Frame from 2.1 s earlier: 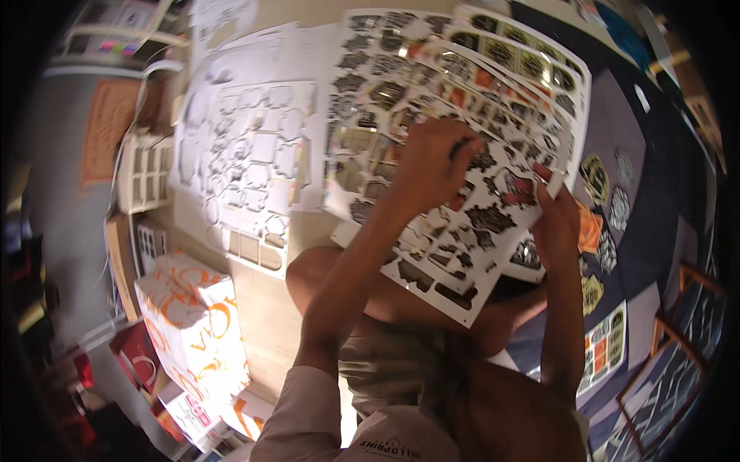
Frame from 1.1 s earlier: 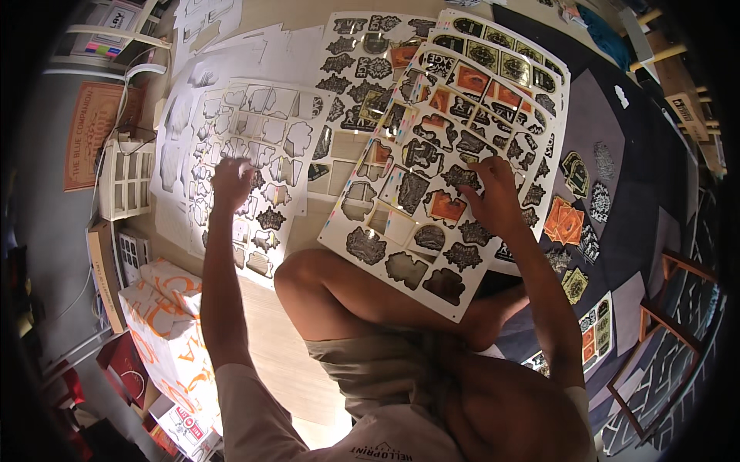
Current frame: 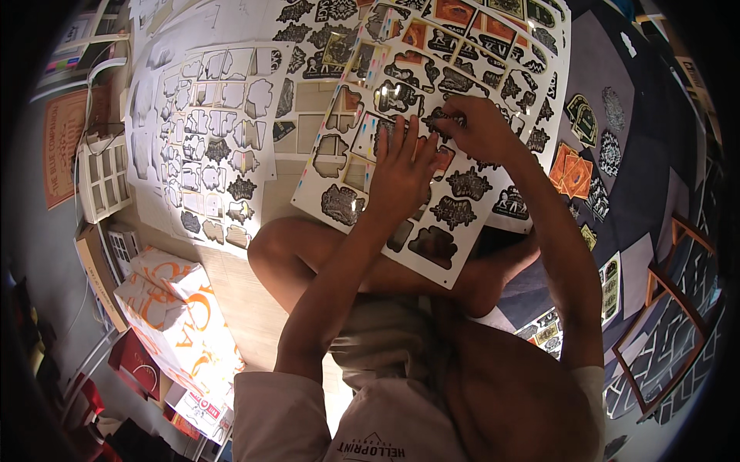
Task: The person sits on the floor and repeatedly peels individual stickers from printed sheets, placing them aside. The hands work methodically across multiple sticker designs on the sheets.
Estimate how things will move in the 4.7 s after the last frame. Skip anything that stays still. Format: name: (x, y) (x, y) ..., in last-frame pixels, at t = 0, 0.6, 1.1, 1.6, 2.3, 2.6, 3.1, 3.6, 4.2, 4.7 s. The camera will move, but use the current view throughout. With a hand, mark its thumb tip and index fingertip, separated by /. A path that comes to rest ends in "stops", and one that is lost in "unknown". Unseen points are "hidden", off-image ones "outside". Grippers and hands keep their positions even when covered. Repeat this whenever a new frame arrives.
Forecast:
black ornate die-cut sticker: (439, 121) (433, 124) (434, 121) (440, 121) (442, 122) (442, 121) (444, 122) (456, 93) (596, 210) (559, 213)
left hand: (434, 165)/(433, 138) (435, 162)/(436, 134) (437, 161)/(437, 135) (429, 165)/(452, 147) (455, 167)/(465, 142) (454, 168)/(464, 143) (455, 166)/(466, 137) (454, 167)/(465, 138) (446, 169)/(441, 134) (403, 188)/(395, 180)
right hand: (442, 125)/(446, 121) (436, 122)/(440, 118) (436, 119)/(439, 110) (451, 128)/(451, 107) (460, 121)/(464, 110) (461, 123)/(463, 113) (466, 127)/(460, 111) (466, 119)/(468, 100) (588, 220)/(588, 218) (559, 209)/(565, 213)

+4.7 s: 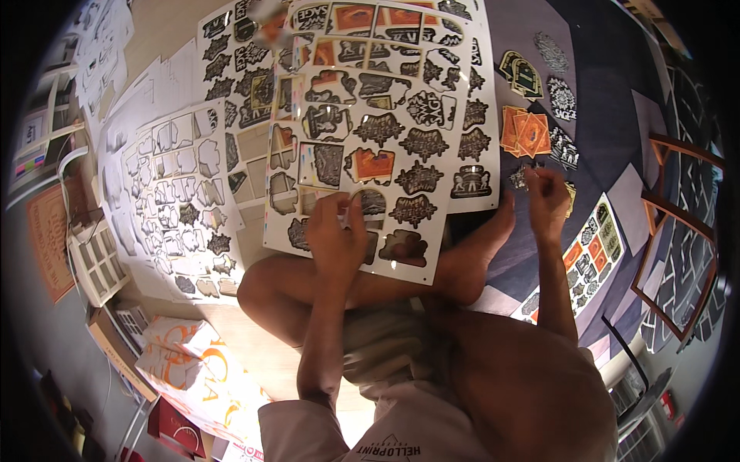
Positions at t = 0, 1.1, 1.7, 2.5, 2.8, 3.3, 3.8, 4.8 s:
left hand: (356, 203)/(347, 198) (390, 157)/(379, 151) (397, 165)/(381, 159) (413, 169)/(395, 161) (408, 164)/(391, 157) (417, 165)/(387, 131) (418, 165)/(388, 131) (415, 179)/(420, 159)
right hand: (524, 172)/(533, 174) (387, 120)/(389, 108) (405, 94)/(403, 80) (448, 156)/(455, 150) (442, 148)/(438, 137) (420, 150)/(421, 134) (421, 148)/(424, 132) (420, 143)/(421, 134)

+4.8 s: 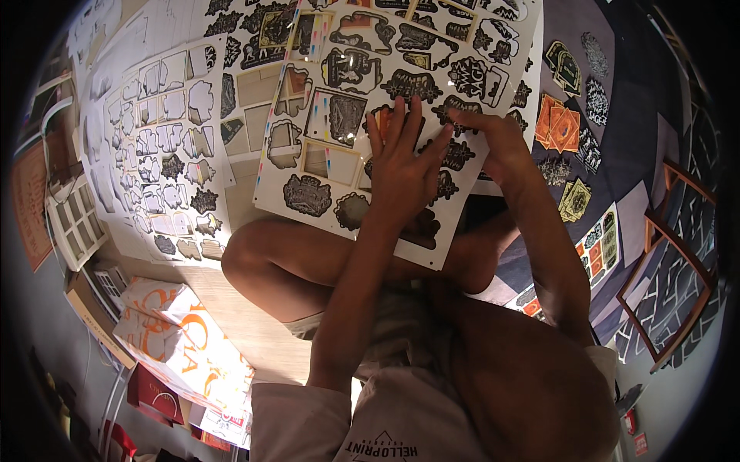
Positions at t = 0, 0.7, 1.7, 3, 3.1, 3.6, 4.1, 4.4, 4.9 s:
left hand: (439, 150)/(449, 130) (436, 126)/(433, 113) (438, 127)/(431, 124) (434, 129)/(428, 121) (434, 128)/(427, 121) (439, 128)/(427, 119) (436, 129)/(425, 123) (437, 131)/(428, 120) (438, 129)/(429, 117)
right hand: (453, 113)/(452, 103) (464, 117)/(461, 99) (457, 119)/(459, 109) (451, 132)/(458, 115) stops

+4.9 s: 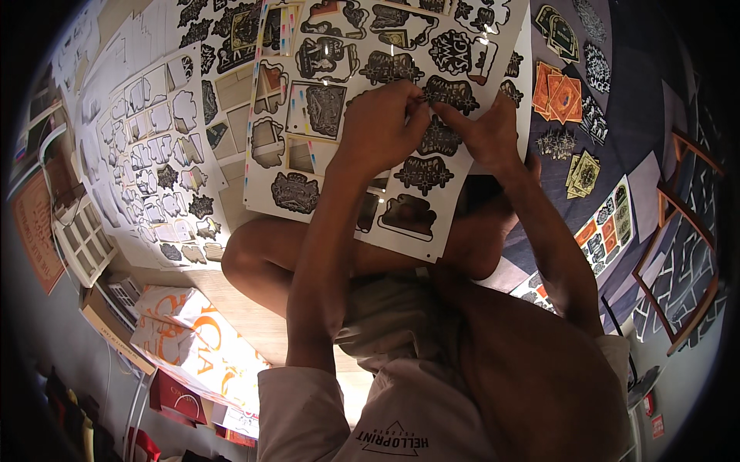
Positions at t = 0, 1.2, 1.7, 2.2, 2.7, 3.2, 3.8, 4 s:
left hand: (425, 109)/(415, 97) (430, 100)/(419, 96) (442, 92)/(427, 80) (462, 91)/(449, 83) (459, 94)/(451, 87) (459, 88)/(454, 85) (458, 93)/(437, 92) (457, 95)/(433, 92)
right hand: (438, 107)/(449, 88) (471, 101)/(461, 94) (481, 80)/(460, 78) (469, 110)/(460, 107) (463, 110)/(451, 102) (463, 106)/(451, 95) (451, 108)/(441, 106) (450, 110)/(442, 109)

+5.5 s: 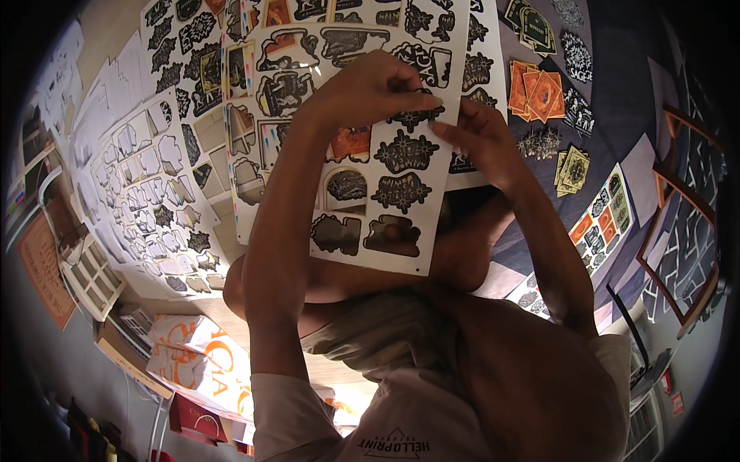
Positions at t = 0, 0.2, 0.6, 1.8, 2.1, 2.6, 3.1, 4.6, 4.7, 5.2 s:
black ornate die-cut sticker: (416, 110) (416, 109) (418, 102) (412, 106) (397, 113) (395, 109) (395, 108) (539, 144) stops
left hand: (430, 107)/(411, 107) (428, 110)/(407, 106) (415, 111)/(402, 106) (391, 105)/(381, 88) (383, 133)/(372, 123) (384, 147)/(403, 123) (386, 146)/(403, 123) (364, 206)/(359, 183) (356, 222)/(348, 205) (422, 273)/(409, 240)
right hand: (432, 130)/(425, 115) (424, 134)/(419, 115) (422, 137)/(419, 117) (409, 114)/(394, 90) (399, 114)/(391, 109) (408, 114)/(400, 107) (406, 112)/(394, 102) (586, 135)/(592, 141) (563, 132)/(562, 134) (433, 152)/(451, 144)

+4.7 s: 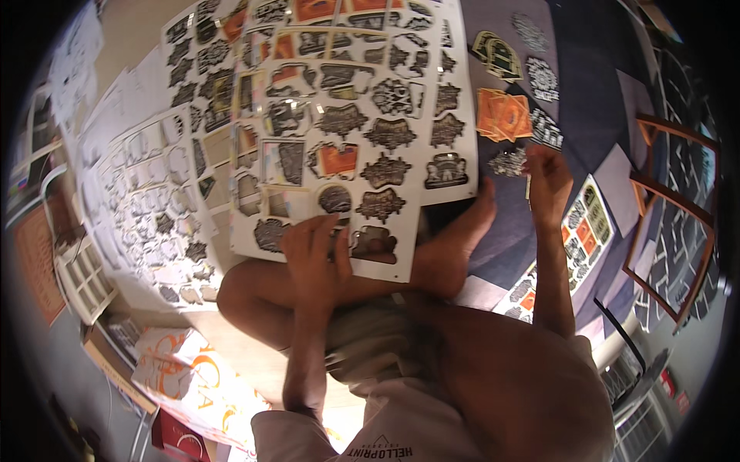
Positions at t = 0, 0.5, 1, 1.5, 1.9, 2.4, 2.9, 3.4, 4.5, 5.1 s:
white sheet with black stickers: (334, 121) (334, 122) (336, 121) (340, 113) (339, 109) (342, 111) (340, 109) (347, 113) stops
left hand: (343, 234)/(336, 217) (404, 284)/(391, 251) (416, 284)/(397, 257) (398, 235)/(383, 213) (391, 192)/(360, 143) (395, 193)/(360, 142) (372, 150)/(361, 139) (372, 149)/(372, 152) (377, 148)/(372, 143) (380, 149)/(368, 152)
right hand: (529, 148)/(530, 150) (412, 172)/(428, 166) (424, 167)/(440, 158) (406, 157)/(401, 147) (400, 161)/(396, 147) (397, 167)/(398, 147) (395, 166)/(395, 136) (392, 170)/(391, 138) (392, 165)/(395, 132) (392, 164)/(390, 143)

